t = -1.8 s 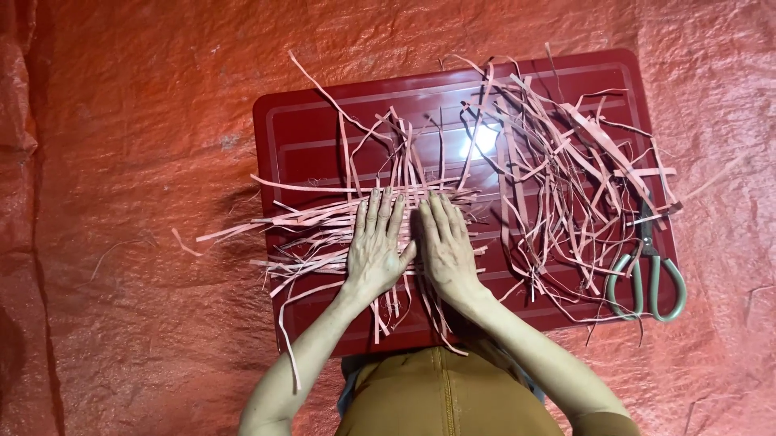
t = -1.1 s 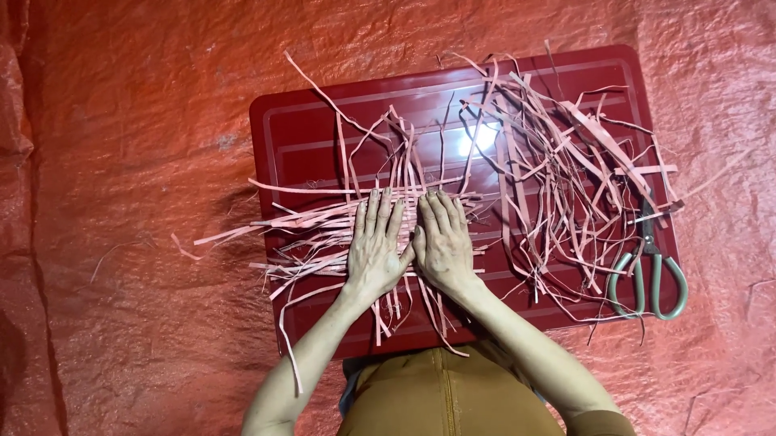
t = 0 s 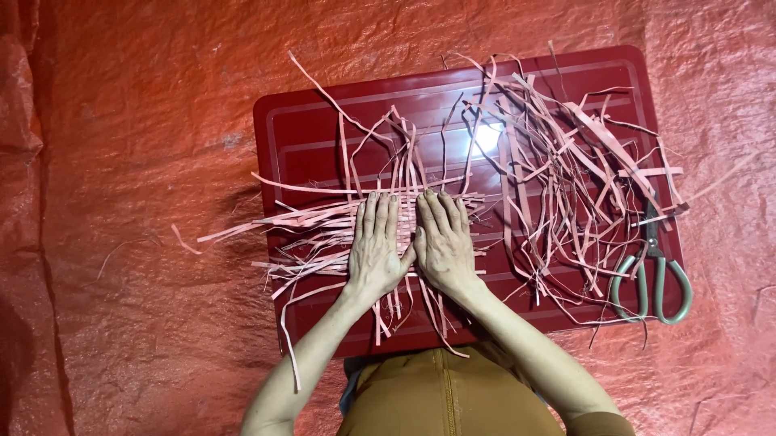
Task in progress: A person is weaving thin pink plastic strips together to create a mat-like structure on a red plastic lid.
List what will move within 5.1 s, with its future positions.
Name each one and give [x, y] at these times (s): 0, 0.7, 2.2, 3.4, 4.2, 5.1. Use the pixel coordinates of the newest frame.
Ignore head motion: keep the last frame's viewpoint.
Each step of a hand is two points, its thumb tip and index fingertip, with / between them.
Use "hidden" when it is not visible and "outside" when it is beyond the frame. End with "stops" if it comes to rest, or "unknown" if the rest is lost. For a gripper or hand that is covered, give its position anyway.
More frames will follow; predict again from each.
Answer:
short pink plastic strip: [479, 119] [479, 119] [479, 119] [479, 119] [479, 119] [485, 142]
left hand: [415, 246]/[395, 200] [417, 248]/[396, 198] [414, 245]/[395, 199] [415, 245]/[397, 198] [420, 242]/[395, 201] [442, 250]/[429, 207]
right hand: [418, 229]/[418, 199] [400, 225]/[414, 191] [410, 221]/[414, 195] [416, 221]/[417, 195] [528, 184]/[518, 162] [471, 171]/[471, 171]

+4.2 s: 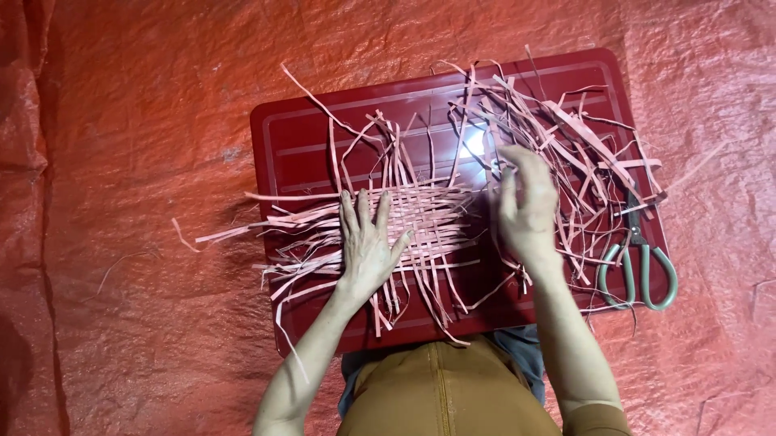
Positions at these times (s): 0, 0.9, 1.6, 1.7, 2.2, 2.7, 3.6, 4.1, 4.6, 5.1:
short pink plastic strip: [464, 121] [469, 139] [624, 134] [607, 186] [413, 245] [408, 244] [407, 241] [458, 205] [469, 246] [450, 262]
left hand: [410, 234]/[385, 196] [432, 243]/[418, 201] [369, 246]/[373, 231] [400, 264]/[401, 238] [397, 275]/[390, 239] [387, 267]/[388, 235] [388, 263]/[389, 237] [352, 262]/[370, 236] [383, 317]/[399, 294] [346, 295]/[345, 284]
right hand: [507, 172]/[496, 150] [456, 164]/[456, 165] [601, 186]/[609, 176] [612, 200]/[596, 173] [445, 269]/[438, 246] [447, 266]/[440, 247] [446, 264]/[438, 244] [490, 246]/[469, 223] [475, 270]/[465, 247] [455, 277]/[451, 253]

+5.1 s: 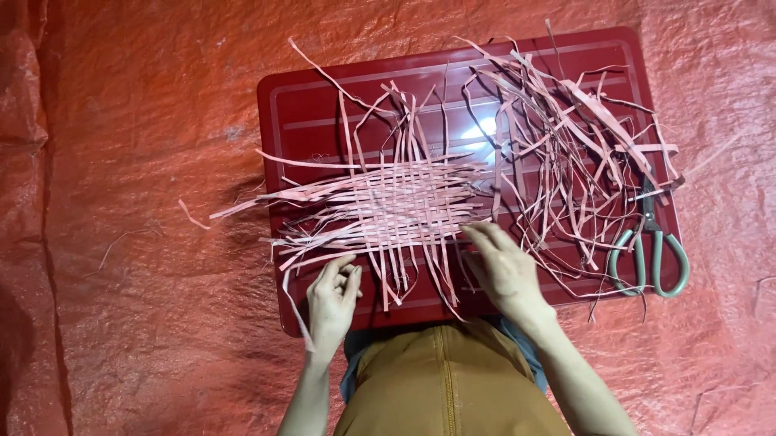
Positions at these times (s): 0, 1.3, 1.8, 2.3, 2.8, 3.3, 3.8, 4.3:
short pink plastic strip: [461, 242] [374, 321] [422, 292] [430, 210] [419, 163] [637, 189] hidden hidden
left hand: [354, 272]/[353, 261] [411, 308]/[427, 297] [359, 331]/[375, 311] [393, 324]/[407, 292] [373, 184]/[391, 184] [395, 189]/[410, 173] [513, 181]/[522, 169] [499, 161]/[507, 149]
right hand: [466, 257]/[462, 233] [446, 316]/[433, 308] [488, 286]/[474, 275] [468, 217]/[451, 201] [460, 174]/[445, 170] [650, 189]/[638, 179] [600, 197]/[607, 183] [609, 181]/[606, 179]

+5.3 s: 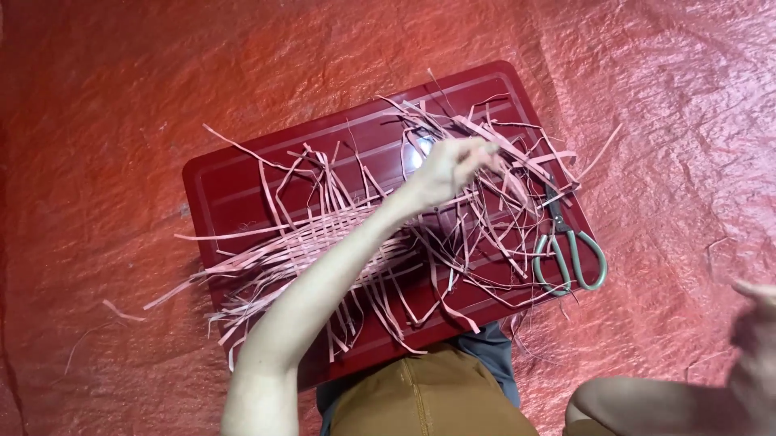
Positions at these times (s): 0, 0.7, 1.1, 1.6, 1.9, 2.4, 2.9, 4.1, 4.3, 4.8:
long pink plastic strip: [509, 179] [281, 239] [264, 238] [302, 220] [306, 220] [306, 218] [319, 212] [356, 184] stops
left hand: [494, 149]/[500, 173] [96, 268]/[22, 203] [233, 259]/[243, 240] [287, 226]/[293, 223] [291, 241]/[297, 227] [305, 238]/[300, 220] [300, 206]/[312, 203] [368, 187]/[363, 189] [369, 189]/[365, 191] [361, 188]/[358, 185]
right hand: [740, 343]/[739, 283] [356, 248]/[382, 262] [301, 229]/[297, 234] [325, 267]/[329, 218] [326, 259]/[329, 217] [326, 255]/[327, 214] [375, 217]/[359, 204] [363, 226]/[359, 193] [360, 221]/[362, 191] [360, 220]/[359, 196]

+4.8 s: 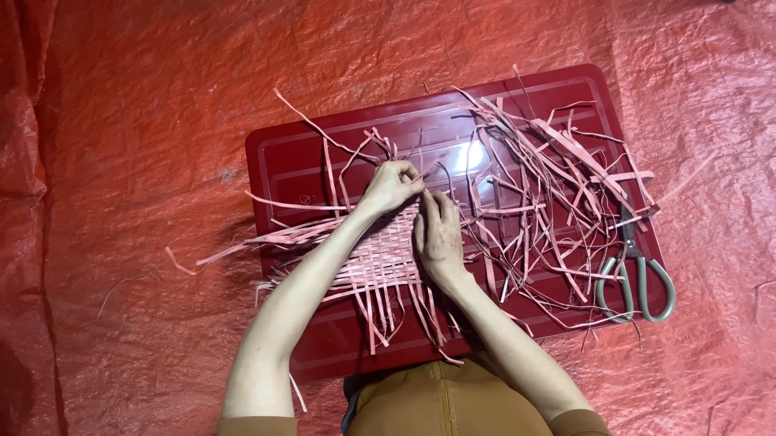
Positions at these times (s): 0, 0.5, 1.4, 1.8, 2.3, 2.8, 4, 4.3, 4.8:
long pink plastic strip: [415, 180] [409, 185] [410, 198] [402, 199] [404, 198] [403, 198] [342, 195] [367, 116] [353, 128]
left hand: [421, 185]/[418, 181] [424, 183]/[421, 173] [406, 199]/[413, 194] [401, 203]/[407, 198] [403, 203]/[407, 201] [404, 205]/[406, 203] [417, 195]/[426, 190] [388, 208]/[391, 208] [397, 180]/[394, 175]
right hand: [420, 219]/[423, 194] [421, 210]/[423, 200] [423, 214]/[429, 190] [476, 200]/[483, 178] [490, 246]/[501, 230] [515, 225]/[527, 222] [404, 201]/[402, 199] [414, 195]/[413, 194] [414, 196]/[413, 196]

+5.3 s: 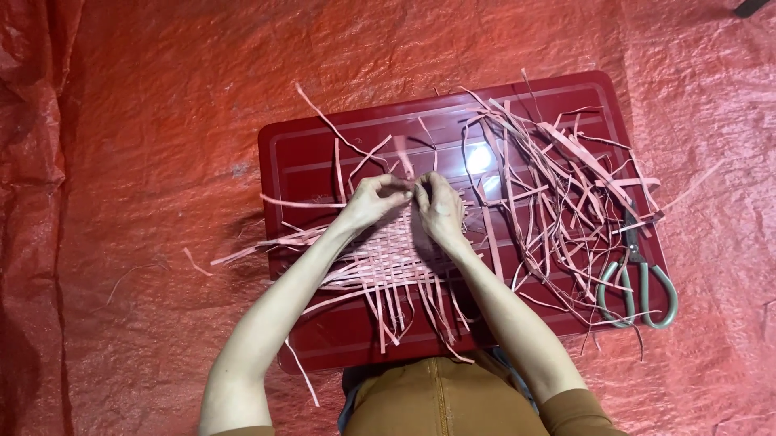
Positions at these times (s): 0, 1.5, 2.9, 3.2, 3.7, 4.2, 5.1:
long pink plastic strip: [403, 155] [403, 158] [392, 113] [372, 139] [378, 120] [337, 137] [351, 131]
left hand: [411, 192]/[411, 181] [409, 194]/[407, 184] [376, 195]/[391, 192] [397, 188]/[395, 176] [396, 184]/[394, 181] [398, 198]/[402, 192] [384, 197]/[386, 193]
right hand: [416, 189]/[418, 190] [411, 195]/[412, 191] [408, 194]/[403, 188] [412, 198]/[409, 192] [408, 196]/[406, 189] [405, 202]/[404, 195] [401, 208]/[394, 194]

